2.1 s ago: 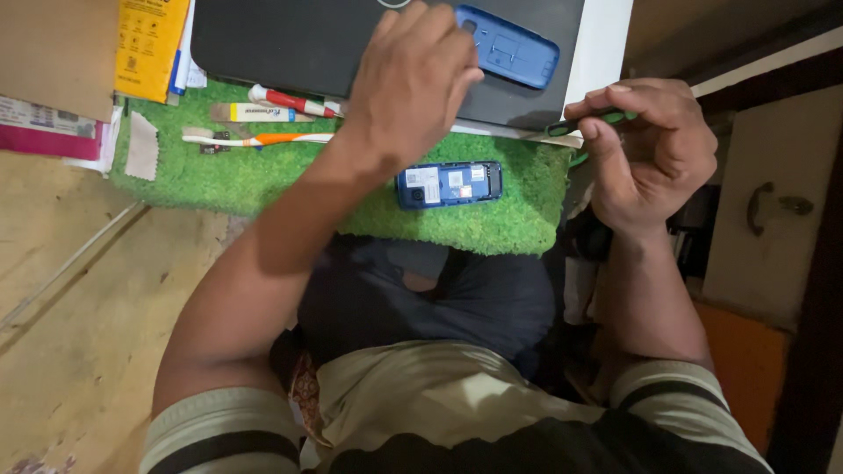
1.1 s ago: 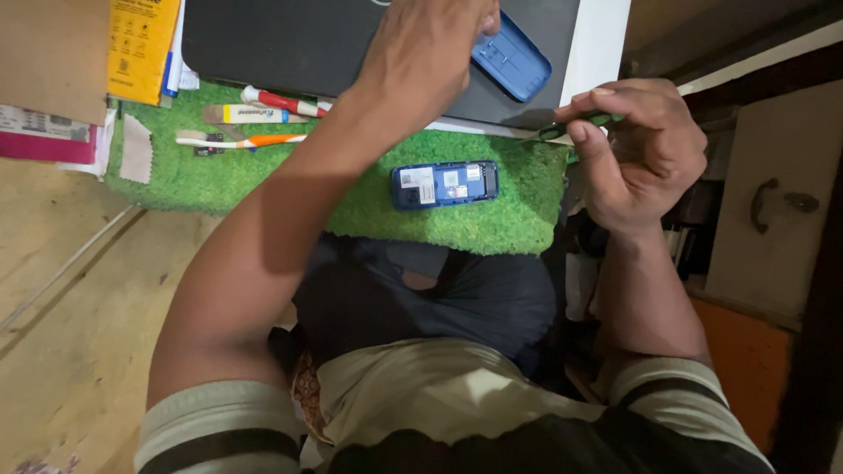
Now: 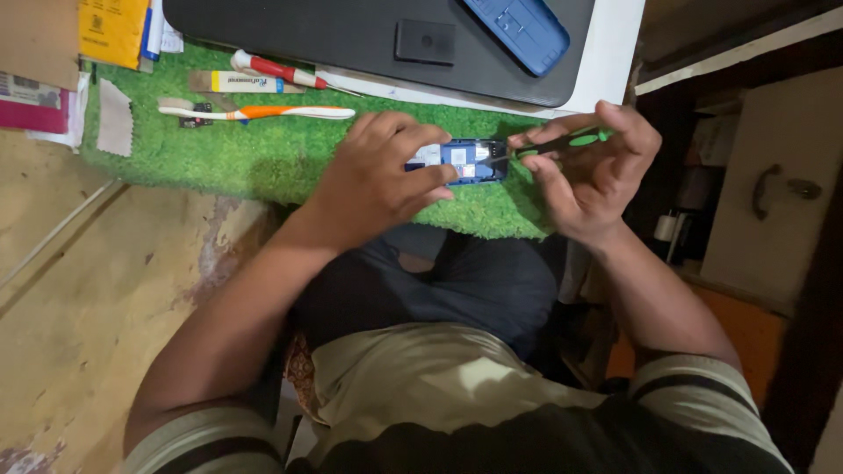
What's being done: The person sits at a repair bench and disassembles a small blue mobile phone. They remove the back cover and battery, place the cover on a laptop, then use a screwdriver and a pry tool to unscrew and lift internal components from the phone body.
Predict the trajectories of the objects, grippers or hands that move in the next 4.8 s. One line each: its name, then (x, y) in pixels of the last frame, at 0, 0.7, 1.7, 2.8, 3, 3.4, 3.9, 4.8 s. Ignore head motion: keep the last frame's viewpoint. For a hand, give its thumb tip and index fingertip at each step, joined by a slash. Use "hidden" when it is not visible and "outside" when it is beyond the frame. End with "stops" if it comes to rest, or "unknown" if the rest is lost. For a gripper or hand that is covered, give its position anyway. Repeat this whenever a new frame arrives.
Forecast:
green and black screwdriver: (553, 145) (537, 161) (545, 147) (555, 142) (565, 140) (585, 136) (577, 129) (472, 126)
small red and white SIM card: (466, 171) (466, 171) (466, 172) hidden hidden hidden (519, 5) (519, 5)
left hand: (449, 201)/(450, 175) (447, 197)/(456, 174) (450, 198)/(460, 174) (449, 171)/(444, 167) (448, 162)/(449, 150) (464, 133)/(462, 120) (479, 23)/(472, 14) (436, 100)/(438, 36)
right hand: (531, 156)/(601, 106) (511, 181)/(564, 139) (517, 163)/(575, 122) (534, 151)/(601, 114) (542, 143)/(614, 113) (562, 137)/(640, 111) (552, 132)/(622, 101) (500, 145)/(497, 130)

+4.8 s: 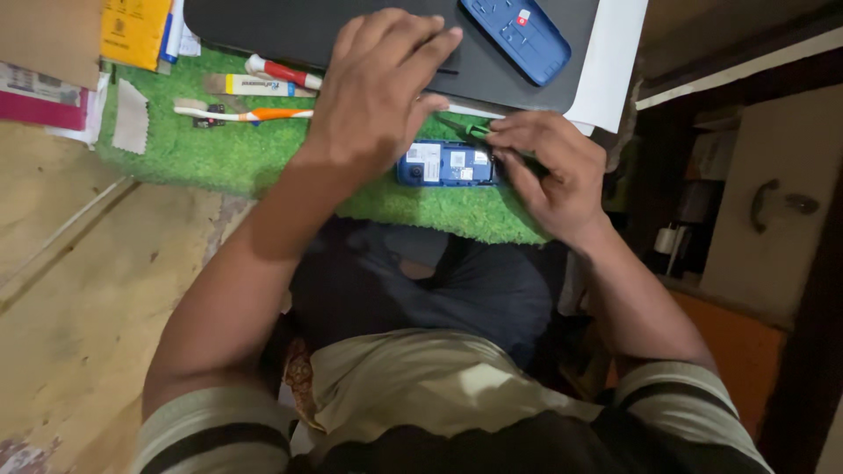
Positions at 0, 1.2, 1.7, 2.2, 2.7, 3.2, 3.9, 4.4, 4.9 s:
black phone battery: (445, 58) (490, 268) (450, 228) (448, 155) (442, 145) (453, 148) stops
thin metal blade tool with blue end: hidden hidden hidden (494, 75) (472, 145) (499, 158) (507, 155) (505, 153) (481, 155)
orange and white toothbrush: (267, 113) (258, 113) (239, 75) (265, 99) stops
left hand: (440, 107)/(444, 45) (508, 280)/(510, 251) (461, 225)/(455, 199) (440, 156)/(455, 139) (453, 146)/(452, 132) (463, 153)/(466, 137) (464, 154)/(466, 140) (467, 155)/(464, 142) (466, 156)/(466, 148)
right hand: (501, 152)/(499, 137) (304, 146)/(261, 125) (259, 109)/(259, 101) (501, 86)/(498, 76) (485, 151)/(490, 134) (486, 157)/(493, 142) (485, 152)/(493, 146) (487, 152)/(497, 142) (487, 157)/(488, 149)

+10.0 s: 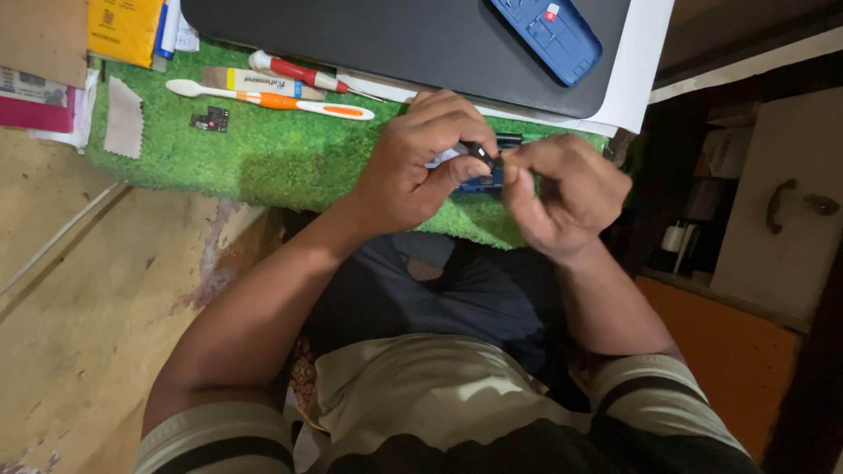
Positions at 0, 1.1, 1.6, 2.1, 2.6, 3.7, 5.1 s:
thin metal blade tool with blue end: (502, 162) (499, 156) (502, 158) (502, 161) (526, 167) (530, 174) (532, 181)
left hand: (492, 171)/(487, 156) (490, 190)/(485, 130) (490, 193)/(497, 135) (492, 191)/(494, 136) (493, 193)/(497, 135) (494, 193)/(496, 135) (497, 198)/(500, 141)

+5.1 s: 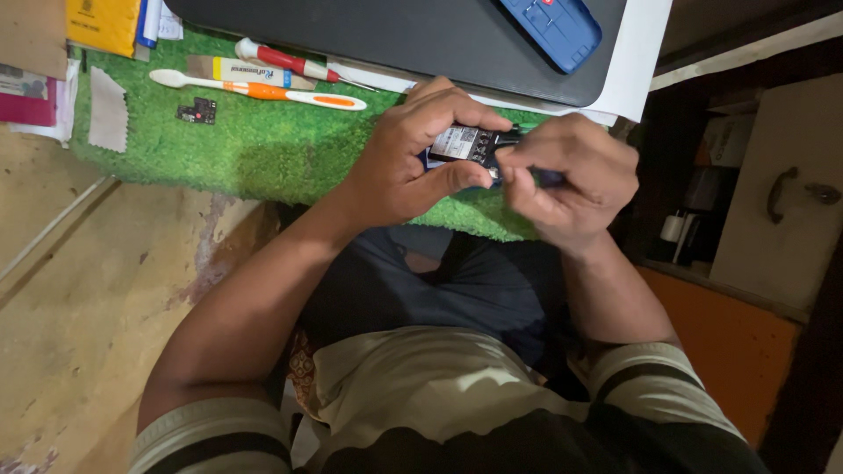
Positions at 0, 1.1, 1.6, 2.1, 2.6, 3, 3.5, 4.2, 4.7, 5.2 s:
thin metal blade tool with blue end: (529, 172) (528, 180) (534, 156) (522, 160) (524, 161) (529, 158) (504, 158) (503, 160) (498, 166) (499, 166)
left hand: (493, 190)/(496, 132) (490, 192)/(499, 133) (490, 190)/(493, 123) (488, 179)/(484, 119) (485, 161)/(485, 139) (490, 154)/(484, 134) (489, 155)/(481, 136) stops
right hand: (506, 163)/(510, 147) (508, 167)/(512, 153) (523, 156)/(526, 142) (507, 162)/(518, 150) (505, 157)/(513, 144) (509, 152)/(511, 142) (506, 157)/(509, 145) (510, 162)/(511, 152) stops

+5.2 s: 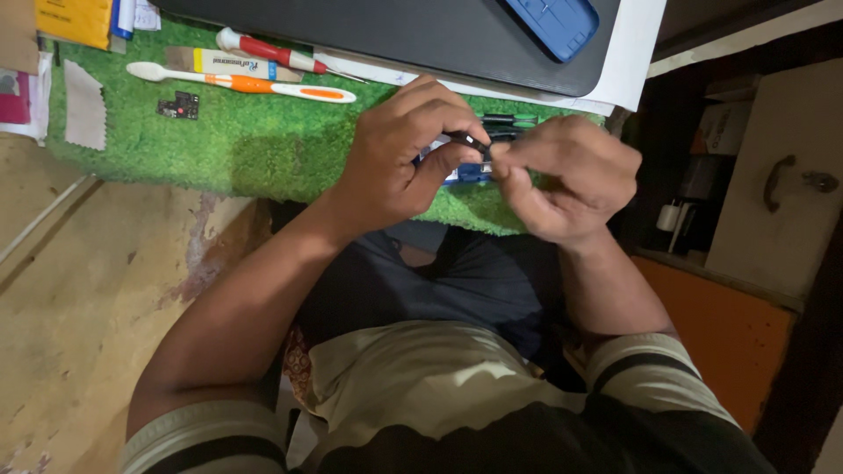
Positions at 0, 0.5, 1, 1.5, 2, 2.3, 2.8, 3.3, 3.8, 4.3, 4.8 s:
thin metal blade tool with blue end: (494, 159) (500, 159) (522, 136) (499, 147) (497, 151) (496, 154) (494, 156) (525, 160) (527, 154) (526, 160) (523, 160)
right hand: (508, 158)/(506, 148) (507, 155)/(510, 143) (503, 140)/(511, 125) (492, 144)/(507, 139) (485, 146)/(509, 141) (483, 153)/(504, 145) (483, 154)/(505, 152) (502, 147)/(513, 140) (506, 146)/(514, 145) (503, 149)/(513, 148) (502, 149)/(512, 153)

